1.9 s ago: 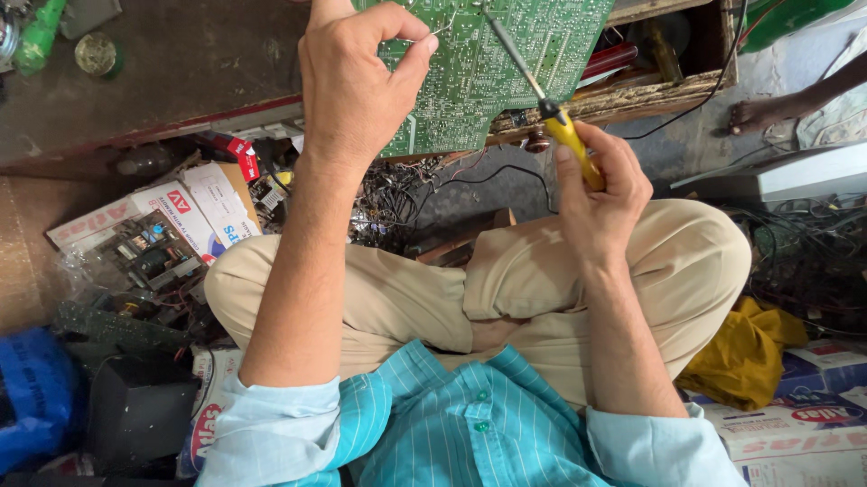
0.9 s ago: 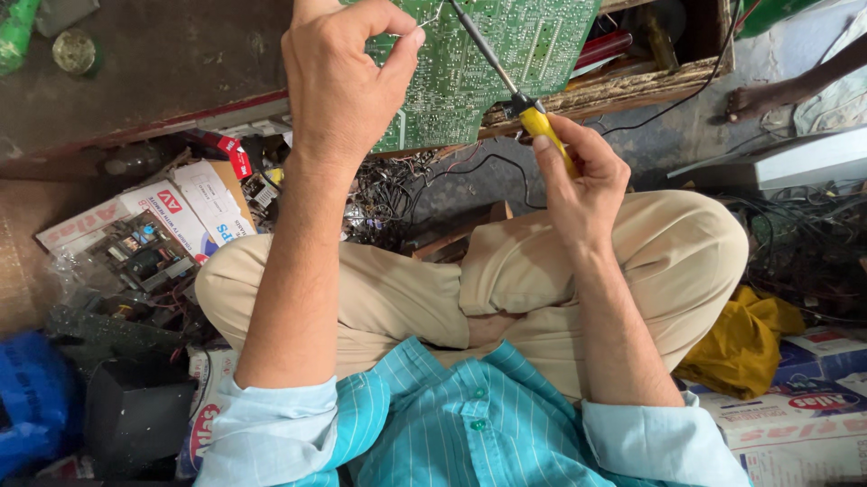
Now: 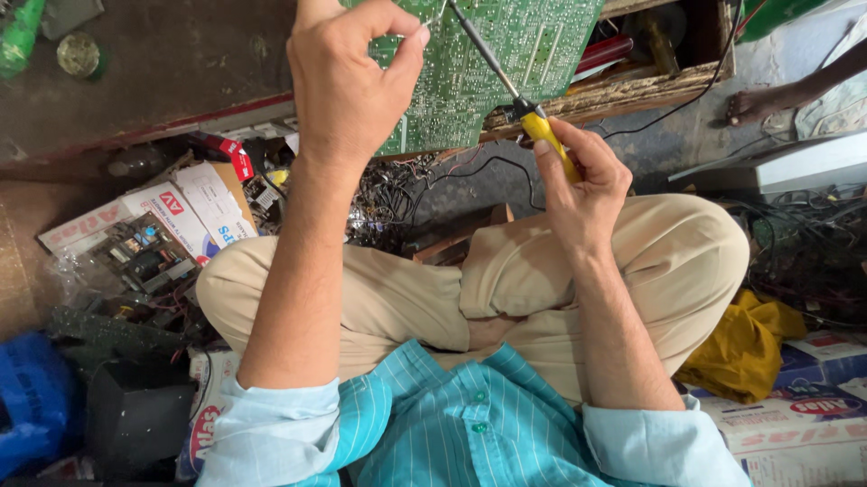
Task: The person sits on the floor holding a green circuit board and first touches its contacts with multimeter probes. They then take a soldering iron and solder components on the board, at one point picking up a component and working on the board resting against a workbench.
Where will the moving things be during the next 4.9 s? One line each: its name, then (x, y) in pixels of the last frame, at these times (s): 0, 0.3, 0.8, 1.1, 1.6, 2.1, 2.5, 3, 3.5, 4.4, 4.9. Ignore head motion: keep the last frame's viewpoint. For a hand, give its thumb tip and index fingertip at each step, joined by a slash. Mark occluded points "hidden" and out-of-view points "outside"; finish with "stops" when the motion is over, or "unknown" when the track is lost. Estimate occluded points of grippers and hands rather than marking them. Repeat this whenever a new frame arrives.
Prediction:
yellow-handled soldering iron: (528, 114) (542, 109) (531, 112) (530, 113) (540, 110) (526, 114) (533, 113) (530, 114) (563, 101) (551, 123) (568, 115)
coil of solder wire: (428, 23) (421, 22) (424, 29) (424, 31) (423, 31) (423, 32) (421, 32) (423, 32) (421, 36) (416, 39) (420, 16)
left hand: (418, 30)/(407, 32) (411, 32)/(398, 31) (414, 38)/(399, 36) (411, 40)/(399, 40) (408, 40)/(396, 41) (409, 43)/(398, 44) (407, 41)/(395, 43) (406, 42)/(395, 44) (406, 44)/(395, 47) (401, 50)/(391, 50) (417, 32)/(409, 32)
right hand: (543, 143)/(554, 121) (555, 141)/(567, 121) (547, 141)/(557, 121) (547, 142)/(557, 122) (554, 142)/(565, 121) (543, 143)/(552, 121) (549, 143)/(561, 123) (546, 142)/(557, 121) (572, 138)/(582, 116) (568, 155)/(579, 138) (580, 149)/(585, 133)

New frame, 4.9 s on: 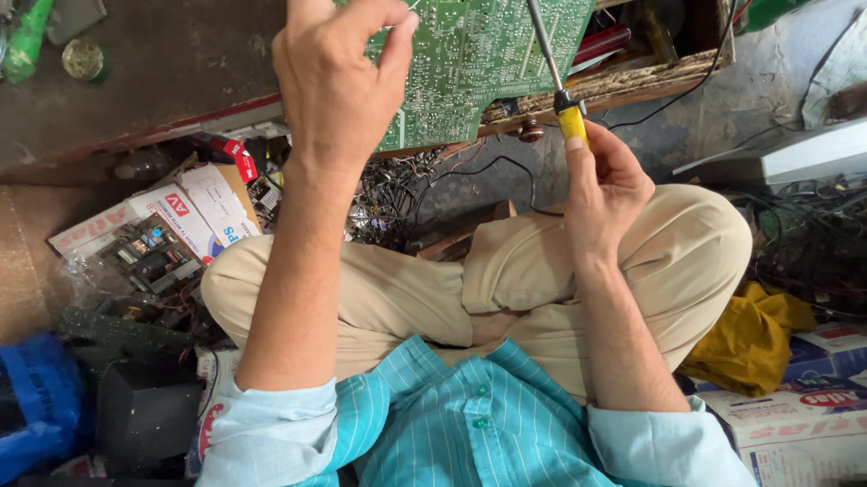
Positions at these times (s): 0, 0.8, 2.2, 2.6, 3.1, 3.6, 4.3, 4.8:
yellow-handled soldering iron: (565, 106) (541, 116) (537, 117) (591, 100) (594, 63) (623, 48) (630, 45) (659, 18)
coil of solder wire: (413, 8) (476, 14) (396, 54) (445, 141) (508, 137) hidden hidden hidden
left hand: (411, 25)/(402, 24) (462, 23)/(451, 28) (438, 34)/(423, 40) (505, 134)/(497, 137) (523, 144)/(522, 126) (535, 123)/(540, 111) (536, 121)/(542, 98) (535, 111)/(544, 103)
right hand: (578, 140)/(582, 124) (557, 148)/(557, 133) (552, 147)/(550, 132) (543, 159)/(566, 123) (546, 132)/(571, 90) (559, 125)/(588, 86) (562, 117)/(591, 83) (565, 109)/(602, 89)

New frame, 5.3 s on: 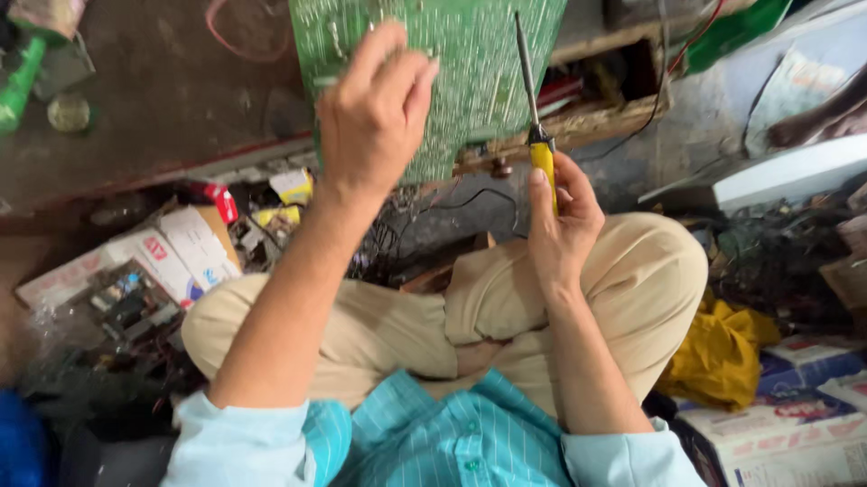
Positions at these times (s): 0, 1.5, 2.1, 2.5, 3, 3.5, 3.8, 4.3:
yellow-handled soldering iron: (539, 141) (487, 169) (482, 165) (481, 166) (479, 166) (479, 165) (490, 164) (486, 162)
left hand: (432, 67)/(419, 67) (380, 105)/(365, 115) (385, 103)/(368, 114) (386, 104)/(371, 114) (388, 102)/(371, 113) (379, 107)/(363, 118) (377, 102)/(360, 115) (387, 100)/(368, 113)
right hand: (535, 171)/(549, 149) (501, 194)/(508, 182) (496, 191)/(504, 177) (494, 191)/(500, 178) (491, 191)/(500, 177) (489, 191)/(498, 178) (502, 191)/(510, 178) (499, 188)/(508, 175)

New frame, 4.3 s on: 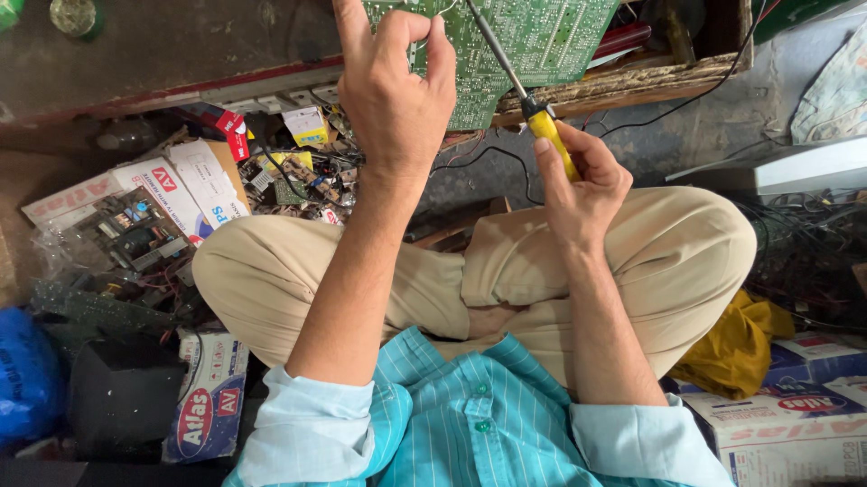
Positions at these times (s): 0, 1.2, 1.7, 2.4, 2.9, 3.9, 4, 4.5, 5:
yellow-handled soldering iron: (534, 111) (528, 109) (541, 105) (534, 103) (538, 101) (555, 94) (555, 97) (536, 100) (634, 114)
coil of solder wire: (443, 12) (443, 11) (435, 4) (444, 3) (444, 6) hidden hidden (206, 129) (157, 92)
left hand: (438, 22)/(416, 35) (439, 20)/(422, 28) (432, 13)/(410, 25) (438, 8)/(420, 22) (436, 13)/(421, 28) (417, 10)/(397, 21) (398, 16)/(380, 29) (172, 72)/(184, 87) unknown
right hand: (545, 142)/(556, 128) (539, 139)/(549, 124) (552, 134)/(562, 120) (548, 130)/(555, 115) (549, 128)/(557, 114) (561, 125)/(567, 115) (564, 126)/(570, 116) (549, 130)/(559, 116) (600, 156)/(613, 143)

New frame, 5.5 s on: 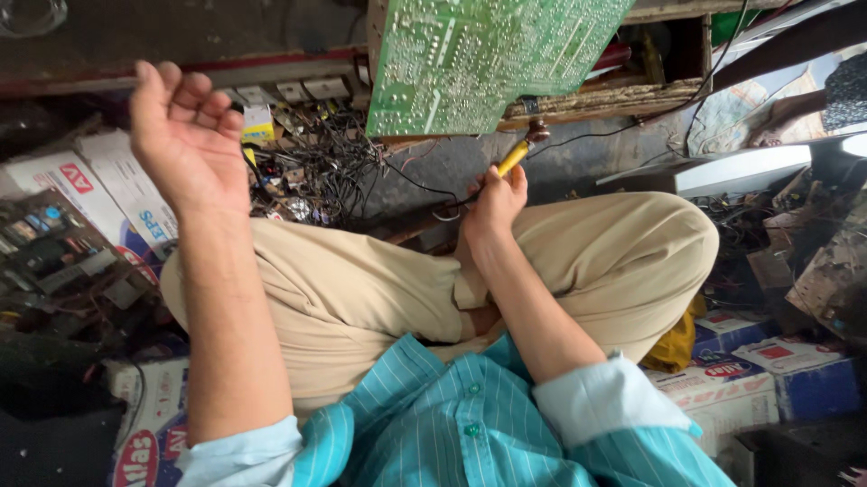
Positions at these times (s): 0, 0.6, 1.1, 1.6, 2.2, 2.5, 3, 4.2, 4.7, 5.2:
left hand: (136, 71)/(172, 74) (154, 62)/(183, 51) (162, 67)/(186, 55) (148, 79)/(178, 56) (111, 82)/(171, 135) (124, 75)/(180, 122) (187, 58)/(184, 89) (194, 99)/(191, 95) (173, 87)/(191, 89) (179, 91)/(182, 88)
right hand: (494, 159)/(515, 148) (482, 50)/(459, 40) (486, 69)/(494, 66) (576, 166)/(583, 161) (785, 65)/(750, 93) (697, 95)/(645, 120) (620, 64)/(629, 93) (645, 77)/(667, 59) (657, 71)/(668, 71) (649, 80)/(635, 100)

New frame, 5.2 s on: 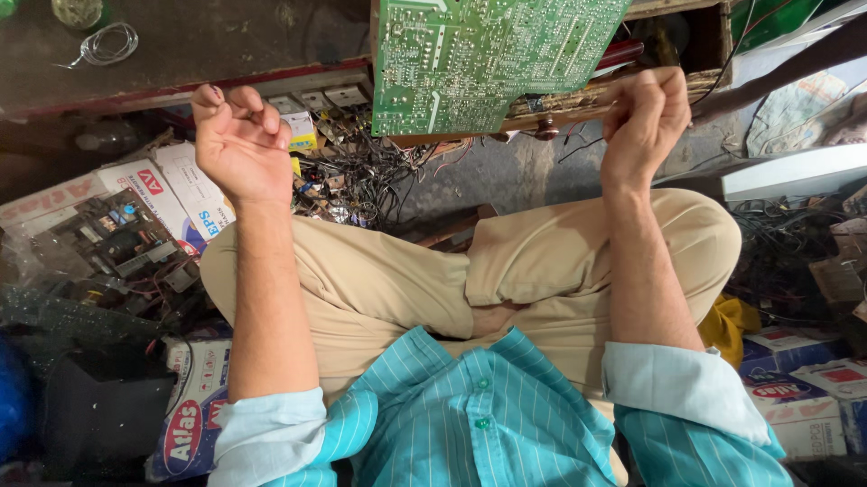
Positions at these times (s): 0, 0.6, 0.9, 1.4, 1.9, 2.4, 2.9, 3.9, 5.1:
large green circuit board: (490, 38) (490, 38) (488, 40) (502, 58) (559, 162) (549, 177) (528, 160) (457, 90) (475, 51)
left hand: (213, 100)/(215, 98) (337, 81)/(336, 61) (374, 61)/(372, 17) (396, 145)/(382, 81) (464, 272)/(461, 186) (453, 192)/(443, 183) (490, 188)/(480, 171) (374, 82)/(411, 90) (355, 1)/(409, 20)
right hand: (650, 73)/(638, 93) (581, 87)/(639, 42) (559, 81)/(634, 28) (530, 100)/(640, 19) (463, 160)/(494, 89) (458, 175)/(489, 115) (465, 165)/(493, 111) (499, 90)/(557, 6) (490, 85)/(480, 82)

